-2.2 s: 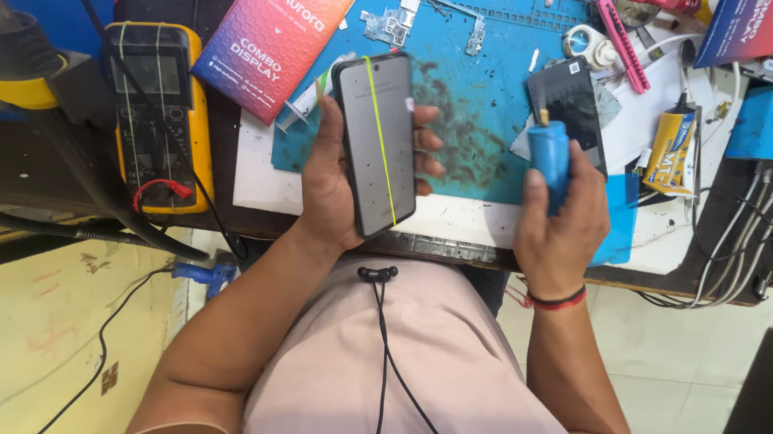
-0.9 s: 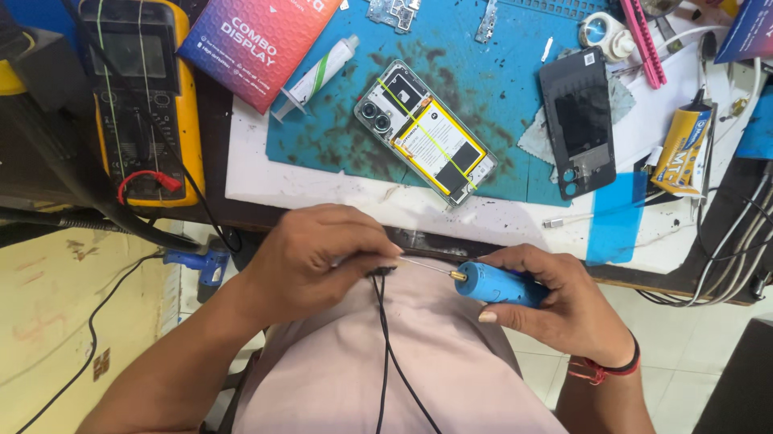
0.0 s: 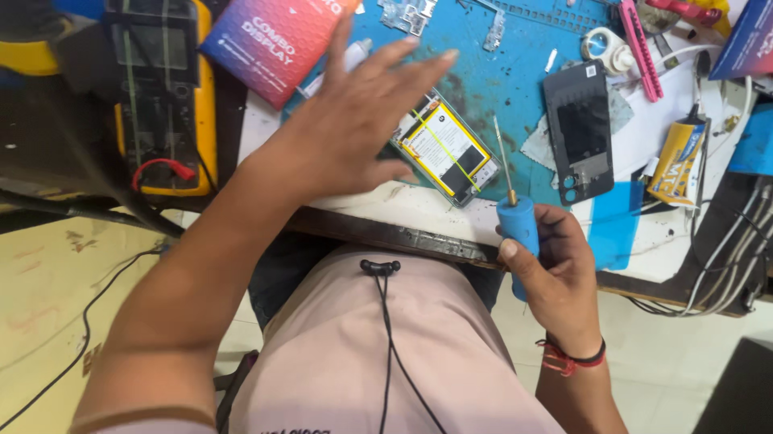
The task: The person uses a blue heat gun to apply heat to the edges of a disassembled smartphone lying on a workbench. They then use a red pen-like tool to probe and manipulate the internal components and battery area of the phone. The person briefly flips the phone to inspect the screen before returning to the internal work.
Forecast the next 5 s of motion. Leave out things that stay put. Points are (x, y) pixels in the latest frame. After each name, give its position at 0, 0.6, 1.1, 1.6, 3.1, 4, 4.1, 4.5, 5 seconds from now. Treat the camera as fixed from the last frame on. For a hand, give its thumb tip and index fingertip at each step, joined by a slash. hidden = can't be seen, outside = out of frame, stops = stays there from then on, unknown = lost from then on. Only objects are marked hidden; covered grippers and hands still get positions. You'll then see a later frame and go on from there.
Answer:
opened smartphone with green band: (440, 145) (458, 117) (438, 103) (425, 102) (420, 106) stops
blue rotary tool with metal tip: (519, 239) (495, 244) (475, 253) (472, 251) (471, 259) (497, 234) (494, 232) (497, 227) (489, 244)
left hand: (409, 176)/(446, 56) (445, 173)/(403, 91) (410, 198)/(379, 98) stops
right hand: (507, 246)/(523, 212) (478, 255)/(505, 228) (460, 262)/(488, 235) (455, 259)/(484, 234) (456, 269)/(481, 241) (486, 245)/(503, 216) (484, 242)/(500, 215) (493, 236)/(504, 211) (478, 252)/(499, 226)

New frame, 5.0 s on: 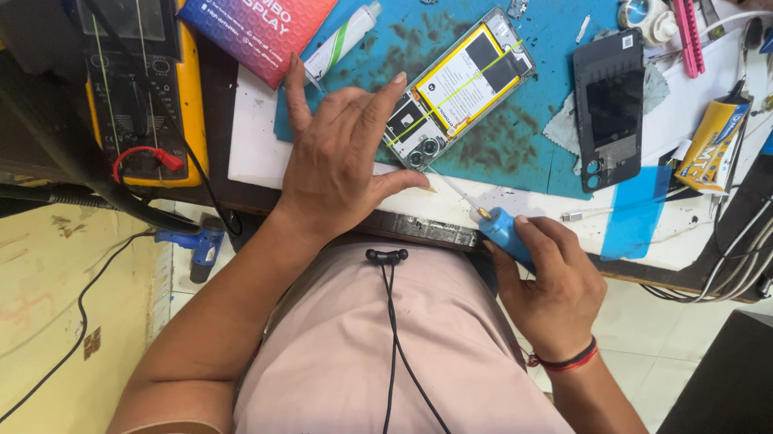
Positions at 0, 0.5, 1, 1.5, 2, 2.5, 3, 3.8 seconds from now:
blue rotary tool with metal tip: (508, 237) (494, 242) (493, 250) (490, 254) (490, 254) (491, 250) (494, 246) (498, 246)
left hand: (426, 189)/(396, 73) (433, 184)/(396, 72) (432, 186)/(394, 73) (432, 186)/(394, 72) (432, 187)/(394, 72) (440, 181)/(390, 78) stops
right hand: (495, 245)/(522, 219) (479, 248)/(509, 222) (474, 258)/(505, 233) (473, 262)/(503, 236) (475, 262)/(505, 235) (473, 258)/(508, 232) (477, 252)/(511, 227) (479, 251)/(514, 226)

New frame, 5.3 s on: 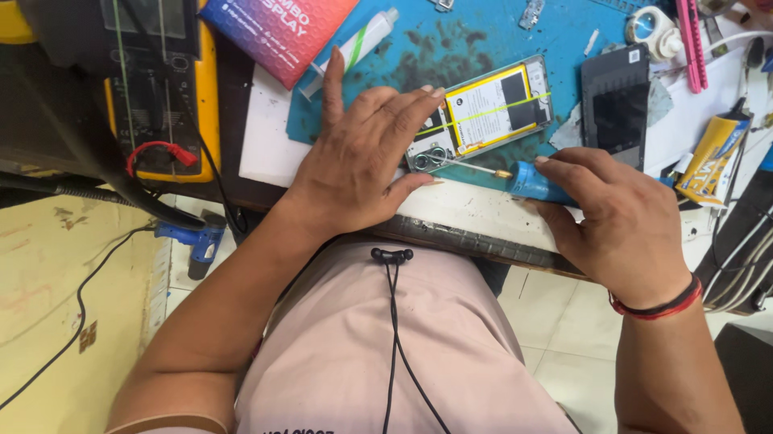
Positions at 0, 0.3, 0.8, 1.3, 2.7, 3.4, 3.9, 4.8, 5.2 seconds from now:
opened smartphone with green band: (476, 115) (478, 112) (473, 107) (474, 107) (472, 101) (468, 102) stops
blue rotary tool with metal tip: (543, 184) (535, 177) (530, 176) (527, 175) (481, 243) (482, 243) (513, 241) (470, 225) (487, 210)
left hand: (432, 188)/(435, 87) (434, 186)/(433, 78) (438, 183)/(409, 66) (438, 183)/(407, 67) (431, 194)/(417, 75) (430, 194)/(412, 74) (428, 194)/(405, 67) (429, 196)/(402, 62) (427, 195)/(401, 60)
right hand: (536, 205)/(542, 163) (526, 199)/(530, 158) (527, 200)/(531, 159) (529, 197)/(524, 158) (461, 251)/(490, 219) (464, 254)/(491, 221) (490, 247)/(518, 220) (449, 235)/(477, 204) (472, 221)/(496, 188)

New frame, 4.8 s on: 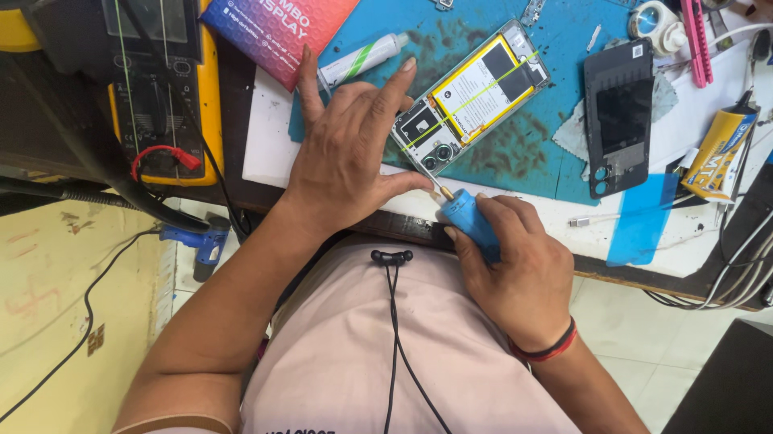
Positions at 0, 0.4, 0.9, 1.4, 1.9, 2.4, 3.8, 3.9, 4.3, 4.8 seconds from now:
opened smartphone with green band: (470, 99) (466, 101) (466, 99) (476, 100) (476, 100) (481, 95) (477, 96) (474, 96) (477, 110) (504, 133)
blue rotary tool with metal tip: (472, 223) (494, 208) (484, 228) (543, 274) (602, 257) (628, 168) (608, 142) (606, 142) (628, 173) (636, 244)
left hand: (431, 194)/(403, 60) (429, 193)/(402, 58) (429, 193)/(403, 57) (408, 236)/(419, 230) (313, 153)/(312, 166) (459, 170)/(439, 70) (450, 168)/(431, 84) (449, 169)/(431, 85) (447, 165)/(434, 84) (453, 172)/(447, 89)
right hand: (451, 233)/(480, 202) (475, 219)/(499, 185) (453, 236)/(477, 202) (500, 299)/(502, 255) (549, 277)/(559, 238) (565, 178)/(603, 163) (550, 160)/(590, 139) (550, 159)/(588, 138) (546, 182)/(587, 156) (539, 226)/(579, 214)

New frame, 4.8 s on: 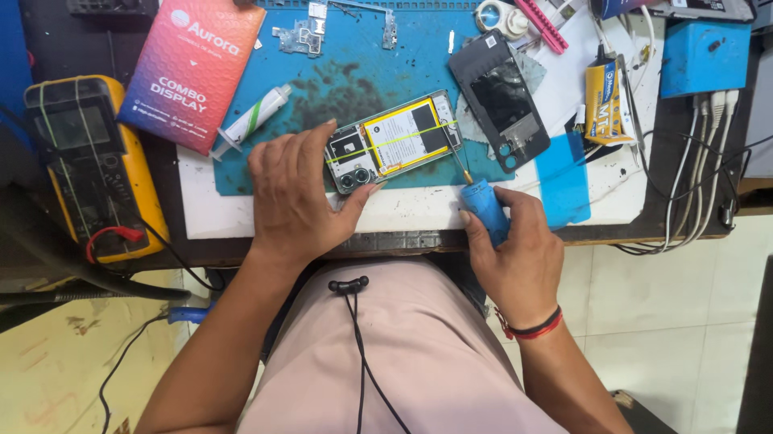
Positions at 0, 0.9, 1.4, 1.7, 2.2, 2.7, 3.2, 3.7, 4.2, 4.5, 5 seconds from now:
opened smartphone with green band: (390, 143) (386, 156) (371, 148) stops
blue rotary tool with metal tip: (486, 211) (639, 99) stops
red precision screwdriver: hidden hidden hidden hidden hidden hidden hidden hidden (484, 95) (432, 181) (479, 39)
pink utility knife: (542, 24) (542, 24) (542, 24) (542, 24) (542, 24) outside outside outside outside stops
left hand: (369, 189)/(329, 122) (388, 199)/(384, 124) (401, 326)/(399, 258) (485, 407)/(506, 337) outside/(567, 431) (372, 251)/(379, 235) (358, 216)/(360, 206) (358, 202)/(357, 191) (371, 200)/(368, 165) (396, 209)/(384, 197) (372, 166)/(362, 134)
right hand: (466, 214)/(497, 193) (620, 105)/(660, 87) (556, 145)/(582, 125) (532, 120)/(565, 91) (489, 105)/(516, 72) outside outside outside/(647, 24) (506, 120)/(498, 96) (438, 202)/(444, 183) (487, 44)/(528, 10)

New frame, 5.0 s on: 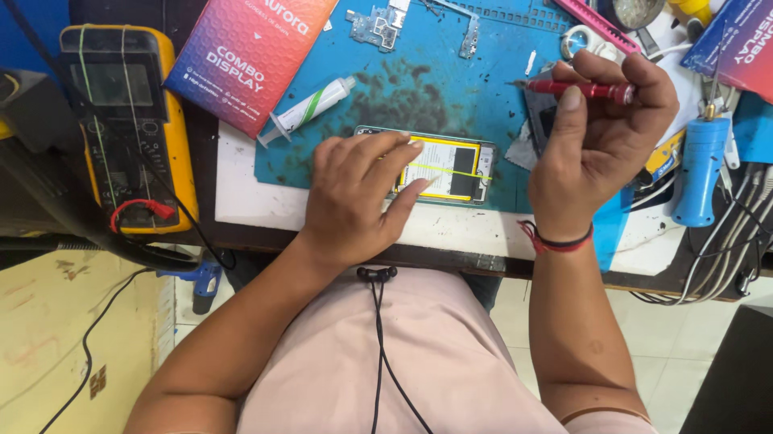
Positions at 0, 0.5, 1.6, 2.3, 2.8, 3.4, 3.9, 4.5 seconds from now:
opened smartphone with green band: (425, 166) (424, 170) (425, 168) (404, 168) (402, 168) (395, 170) (391, 169) (388, 169)
red precision screwdriver: (580, 90) (529, 136) (474, 167) (416, 145) (410, 144) (385, 151) hidden hidden
left hand: (420, 183)/(420, 150) (426, 185)/(422, 154) (420, 188)/(416, 157) (411, 208)/(368, 119) (412, 209)/(368, 119) (408, 206)/(367, 119) (406, 204)/(369, 119) (409, 204)/(372, 122)
right hand: (571, 87)/(627, 65) (533, 136)/(582, 106) (477, 179)/(520, 135) (423, 146)/(431, 110) (406, 147)/(409, 124) (385, 163)/(418, 153) (385, 152)/(430, 152) (388, 153)/(423, 154)

